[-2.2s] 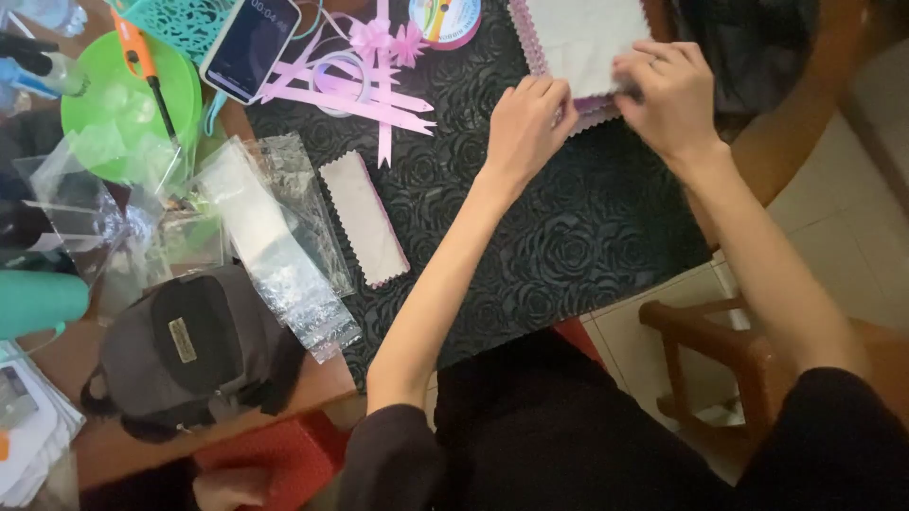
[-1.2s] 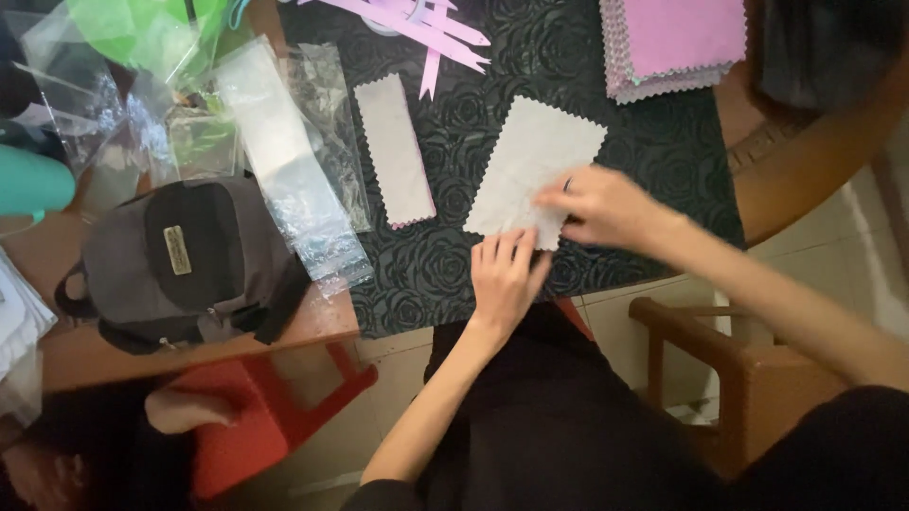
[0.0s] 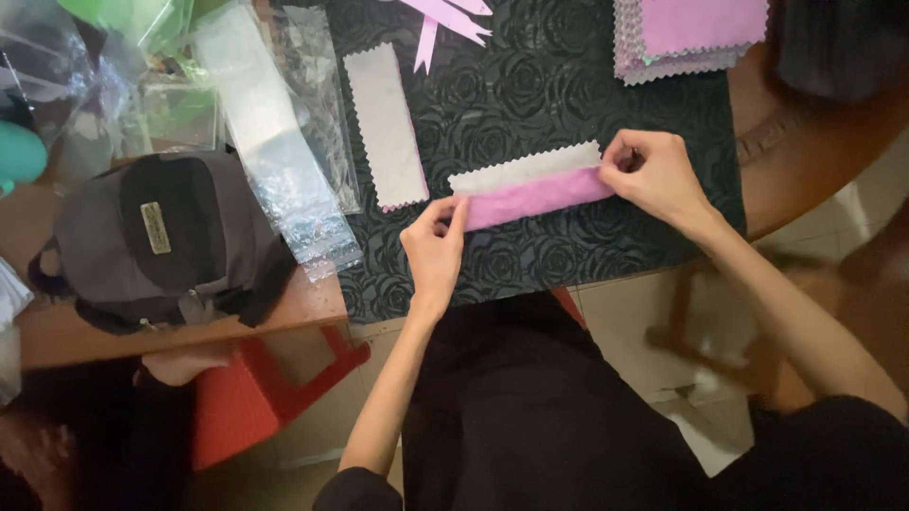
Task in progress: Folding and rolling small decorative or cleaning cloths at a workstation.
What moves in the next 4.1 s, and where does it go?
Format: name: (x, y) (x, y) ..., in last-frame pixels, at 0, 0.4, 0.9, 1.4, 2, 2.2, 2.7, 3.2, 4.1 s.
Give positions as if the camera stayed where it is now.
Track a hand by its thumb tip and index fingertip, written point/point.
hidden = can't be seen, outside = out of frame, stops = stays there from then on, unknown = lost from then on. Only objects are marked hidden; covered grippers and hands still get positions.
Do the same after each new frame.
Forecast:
pink and white zigzag-edged cloth: (530, 187) (530, 179) (527, 170) (523, 168) (369, 113) (378, 117) stops
pink and white zigzag-edged cloth: (703, 20) (703, 20) (703, 20) (703, 20) (703, 20) (703, 20) (703, 20) (703, 20) outside
left hand: (462, 203)/(463, 202) (458, 175)/(455, 177) (509, 223)/(505, 180) (470, 210)/(471, 199) (389, 185)/(388, 170) (397, 188)/(401, 181) (404, 196)/(413, 189) (543, 142)/(549, 134) (686, 26)/(672, 38)
right hand: (602, 167)/(607, 169) (600, 141)/(599, 147) (526, 218)/(514, 173) (595, 169)/(591, 161) (371, 25)/(376, 42) (377, 39)/(379, 48) (382, 50)/(370, 50) (632, 20)/outside (775, 17)/(755, 5)

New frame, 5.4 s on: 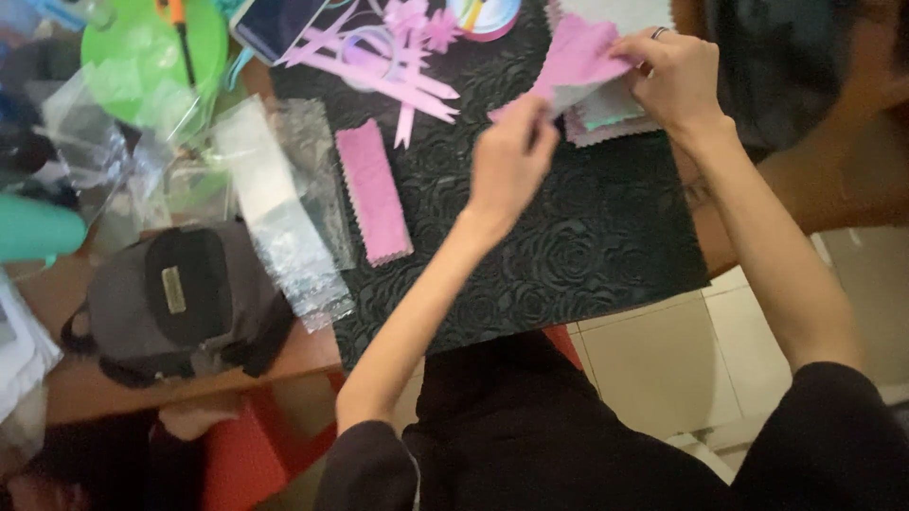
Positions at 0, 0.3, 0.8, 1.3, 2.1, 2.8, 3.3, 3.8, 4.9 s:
pink and white zigzag-edged cloth: (571, 65) (492, 141) (495, 210) (496, 201) (494, 190) (498, 188) (350, 124) (357, 176) (369, 188)
left hand: (543, 126)/(547, 114) (441, 173)/(433, 174) (449, 268)/(453, 261) (427, 204)/(427, 202) (489, 230)/(484, 192) (451, 218)/(451, 212) (320, 176)/(307, 158) (378, 238)/(382, 228) (359, 233)/(364, 245)
right hand: (633, 63)/(610, 53) (568, 121)/(557, 115) (564, 242)/(557, 243) (553, 181)/(552, 171) (502, 236)/(494, 197) (554, 197)/(542, 187) (395, 104)/(386, 93) (355, 118)/(366, 130) (353, 139)/(346, 133)

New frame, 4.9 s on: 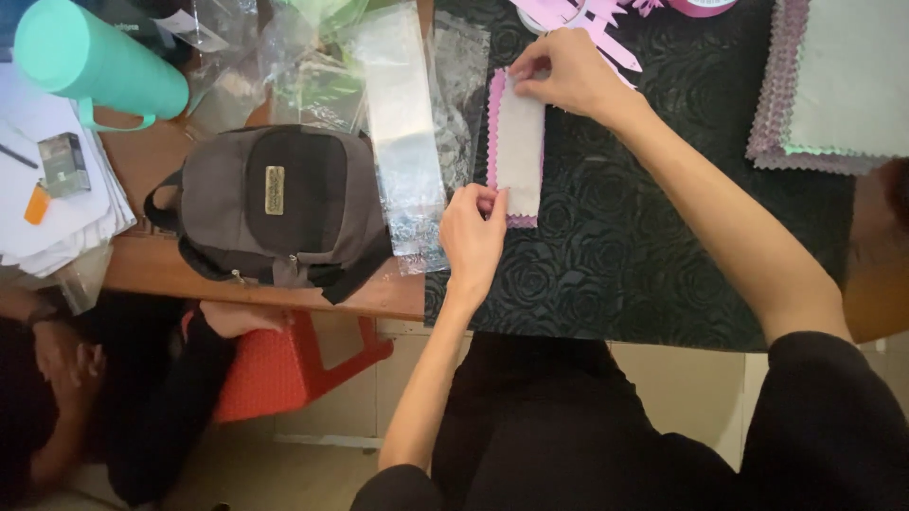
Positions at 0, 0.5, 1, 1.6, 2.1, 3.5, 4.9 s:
pink and white zigzag-edged cloth: (852, 71) (852, 71) (852, 71) (852, 71) (852, 71) (858, 57) (656, 202)
left hand: (501, 191)/(498, 205) (494, 193)/(494, 205) (486, 197)/(485, 205) (549, 201)/(535, 162) (565, 227)/(525, 180) (839, 114)/(838, 116) (584, 154)/(585, 145)
right hand: (518, 85)/(512, 76) (510, 80)/(500, 67) (493, 101)/(487, 102) (520, 93)/(553, 89) (519, 177)/(484, 140) (838, 140)/(870, 91) (658, 291)/(661, 288)

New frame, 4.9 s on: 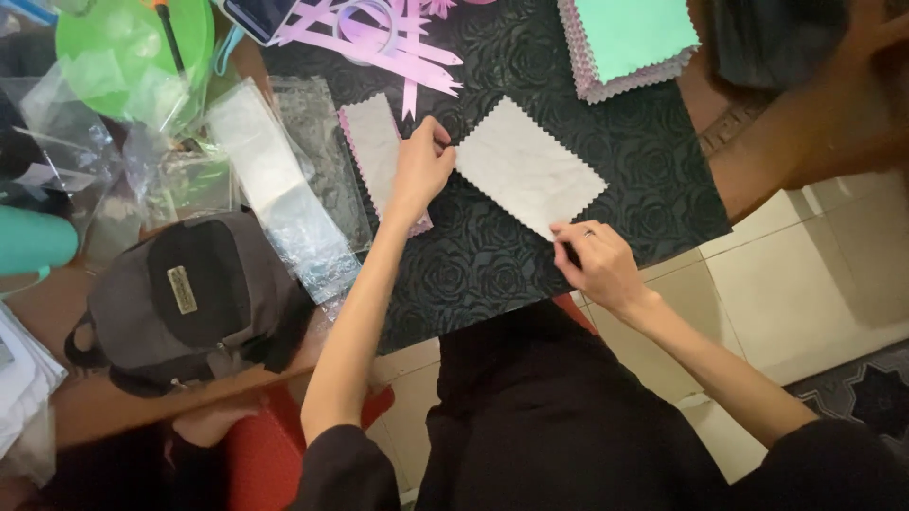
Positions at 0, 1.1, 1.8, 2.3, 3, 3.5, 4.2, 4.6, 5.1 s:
pink and white zigzag-edged cloth: (530, 168) (541, 149) (542, 153) (540, 158) (543, 156) (533, 147) (432, 99) (374, 153) (382, 165)
left hand: (448, 150)/(447, 143) (494, 93)/(499, 93) (521, 151)/(532, 114) (480, 122)/(481, 117) (483, 120)/(480, 102) (484, 113)/(480, 97) (366, 129)/(349, 99) (370, 220)/(368, 204) (380, 229)/(380, 224)
right hand: (553, 242)/(553, 239) (602, 179)/(600, 187) (543, 241)/(556, 191) (576, 192)/(594, 192) (572, 192)/(594, 182) (534, 204)/(559, 175) (499, 90)/(487, 76) (344, 85)/(360, 101) (348, 99)/(370, 109)

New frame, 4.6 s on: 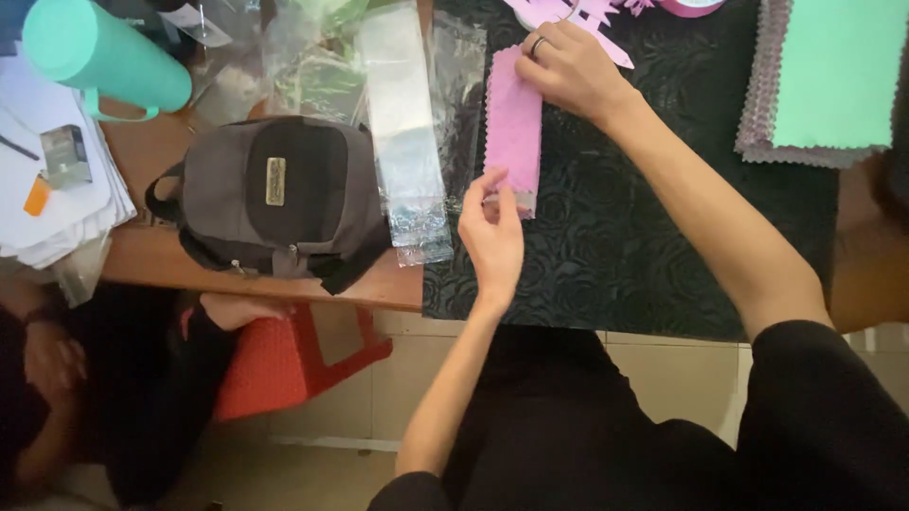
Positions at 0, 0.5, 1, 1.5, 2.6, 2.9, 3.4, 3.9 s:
pink and white zigzag-edged cloth: (514, 122) (512, 135) (516, 131) (518, 148) stops
mint green and white zigzag-edged cloth: (839, 68) (839, 68) (839, 68) (840, 69) (679, 172) (659, 211) (647, 230) (646, 235)
left hand: (504, 189)/(507, 173) (503, 201)/(502, 196) (531, 208)/(532, 202) (686, 210)/(694, 201) (638, 152)/(637, 166) (608, 228)/(605, 229) (578, 256)/(585, 257) (567, 263)/(574, 255)
right hand: (528, 44)/(537, 66) (521, 59)/(537, 78) (651, 87)/(619, 55) (772, 141)/(774, 130) (679, 259)/(676, 253) (696, 279)/(701, 254) (705, 279)/(694, 260) (709, 291)/(706, 277)

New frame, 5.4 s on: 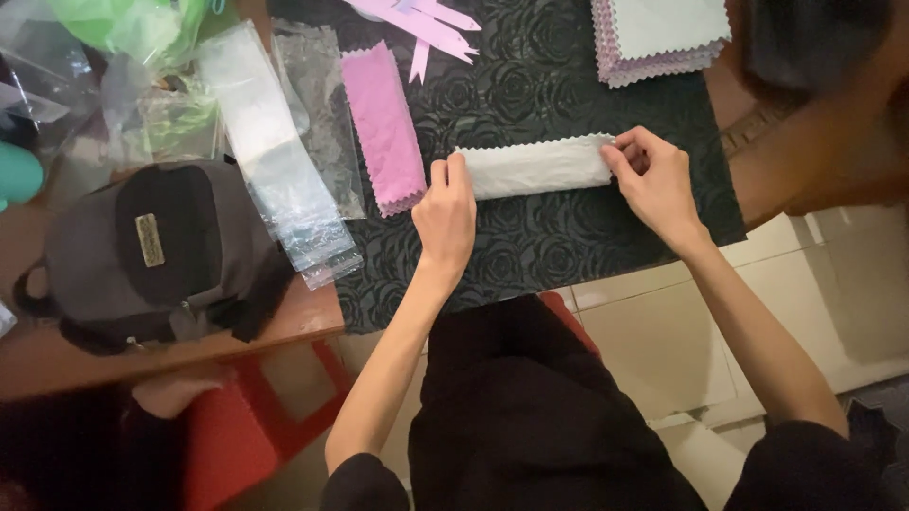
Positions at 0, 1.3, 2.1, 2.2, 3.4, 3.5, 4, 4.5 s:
mint green and white zigzag-edged cloth: (535, 166) (528, 168) (350, 70) (345, 85) (364, 121) (360, 120) (362, 115) (380, 115)
left hand: (453, 167)/(456, 164) (475, 194)/(475, 184) (334, 113)/(341, 87) (348, 127)/(349, 126) (407, 196)/(407, 172) (416, 204)/(410, 171) (426, 207)/(416, 172) (501, 211)/(516, 192)
right hand: (606, 148)/(611, 151) (573, 191)/(567, 170) (385, 28)/(375, 29) (374, 23)/(365, 33) (404, 70)/(339, 57) (383, 140)/(337, 107) (405, 92)/(369, 62) (645, 50)/(642, 33)

